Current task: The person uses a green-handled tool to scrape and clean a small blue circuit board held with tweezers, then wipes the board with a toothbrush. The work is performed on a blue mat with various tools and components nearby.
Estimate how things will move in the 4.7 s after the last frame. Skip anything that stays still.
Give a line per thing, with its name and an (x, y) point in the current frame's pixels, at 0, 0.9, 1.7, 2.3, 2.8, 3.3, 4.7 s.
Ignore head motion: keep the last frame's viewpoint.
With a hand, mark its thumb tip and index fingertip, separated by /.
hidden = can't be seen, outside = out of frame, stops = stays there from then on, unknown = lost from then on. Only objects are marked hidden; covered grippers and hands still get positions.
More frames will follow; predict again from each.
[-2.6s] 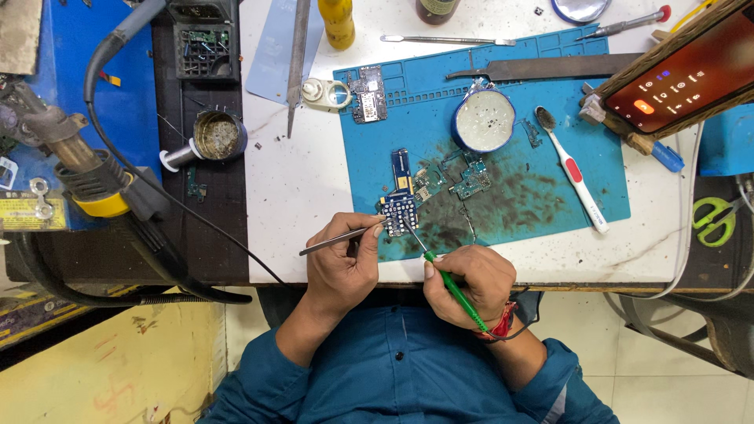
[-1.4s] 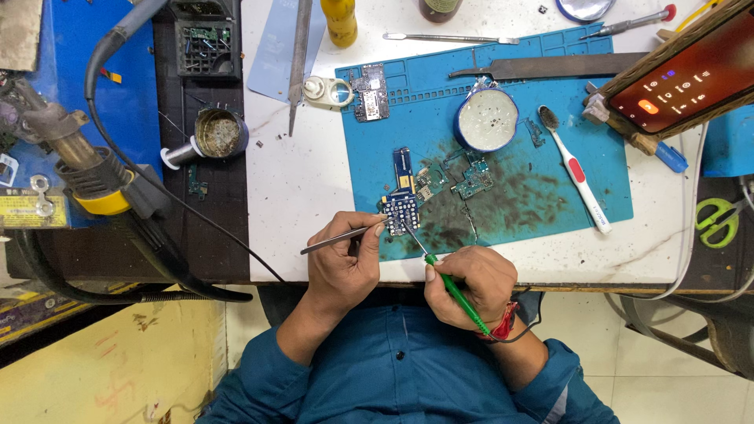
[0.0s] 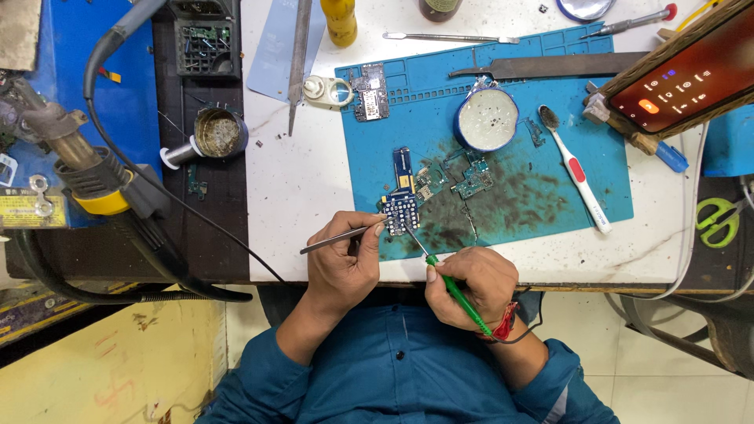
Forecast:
green-handled tool: (452, 287) (405, 215) (454, 265) (451, 290) stops
metal tweezers: (344, 237) (290, 248) (327, 248) (349, 240) stops
small blue circuit board: (402, 201) (384, 200) (409, 216) (417, 209) stops
left hand: (379, 222)/(376, 220) (318, 237)/(311, 229) (367, 235)/(363, 224) (382, 225)/(379, 219) stops
right hand: (425, 255)/(433, 257) (380, 228)/(379, 188) (420, 256)/(443, 218) (432, 269)/(443, 270) stops

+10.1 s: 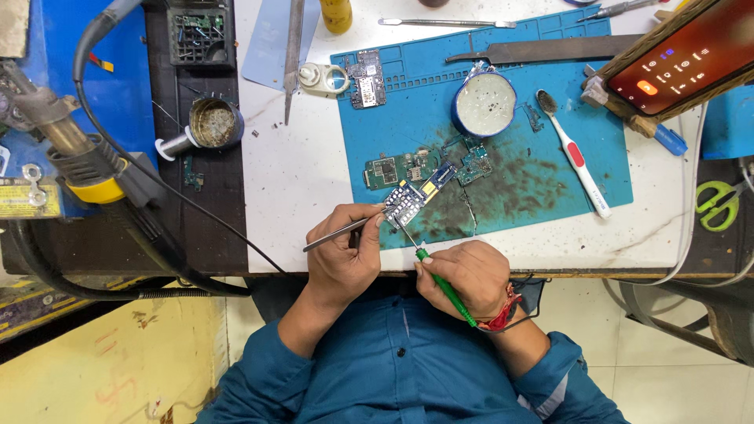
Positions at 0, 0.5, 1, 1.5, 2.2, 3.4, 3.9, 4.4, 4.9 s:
green-handled tool: (441, 281) (440, 284) (439, 283) (438, 281) (437, 280) (437, 279) (438, 279) (471, 285) (430, 233)
metal tweezers: (346, 230) (347, 230) (347, 230) (347, 230) (347, 230) (348, 229) (347, 231) (323, 222) (311, 222)
small blue circuit board: (415, 197) (414, 197) (415, 197) (415, 197) (415, 196) (415, 196) (416, 197) (414, 201) (408, 221)
left hand: (379, 214)/(377, 209) (380, 215)/(377, 209) (381, 214)/(378, 209) (380, 214)/(377, 208) (381, 215)/(376, 208) (380, 213)/(377, 209) (380, 215)/(377, 209) (363, 209)/(359, 201) (345, 213)/(341, 206)
right hand: (421, 263)/(430, 262) (422, 267)/(431, 266) (421, 264)/(430, 263) (419, 265)/(428, 263) (417, 264)/(426, 263) (420, 264)/(427, 261) (420, 265)/(426, 262) (445, 252)/(443, 246) (419, 242)/(406, 205)

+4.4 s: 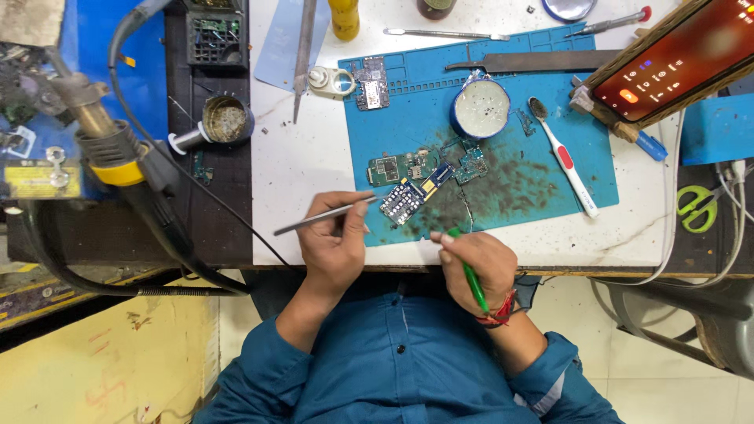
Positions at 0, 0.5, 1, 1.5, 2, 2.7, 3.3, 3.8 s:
green-handled tool: (469, 274) (429, 225) (455, 232) (463, 256) stops
metal tweezers: (326, 216) (316, 215) (332, 220) (350, 226) stops
small blue circuit board: (413, 196) (408, 215) (419, 216) stops
left hand: (365, 204)/(362, 196) (348, 207)/(344, 200) (366, 213)/(366, 203) (382, 214)/(377, 209) stops
right hand: (443, 244)/(442, 236) (418, 235)/(407, 197) (429, 233)/(443, 190) (438, 240)/(449, 235) stops

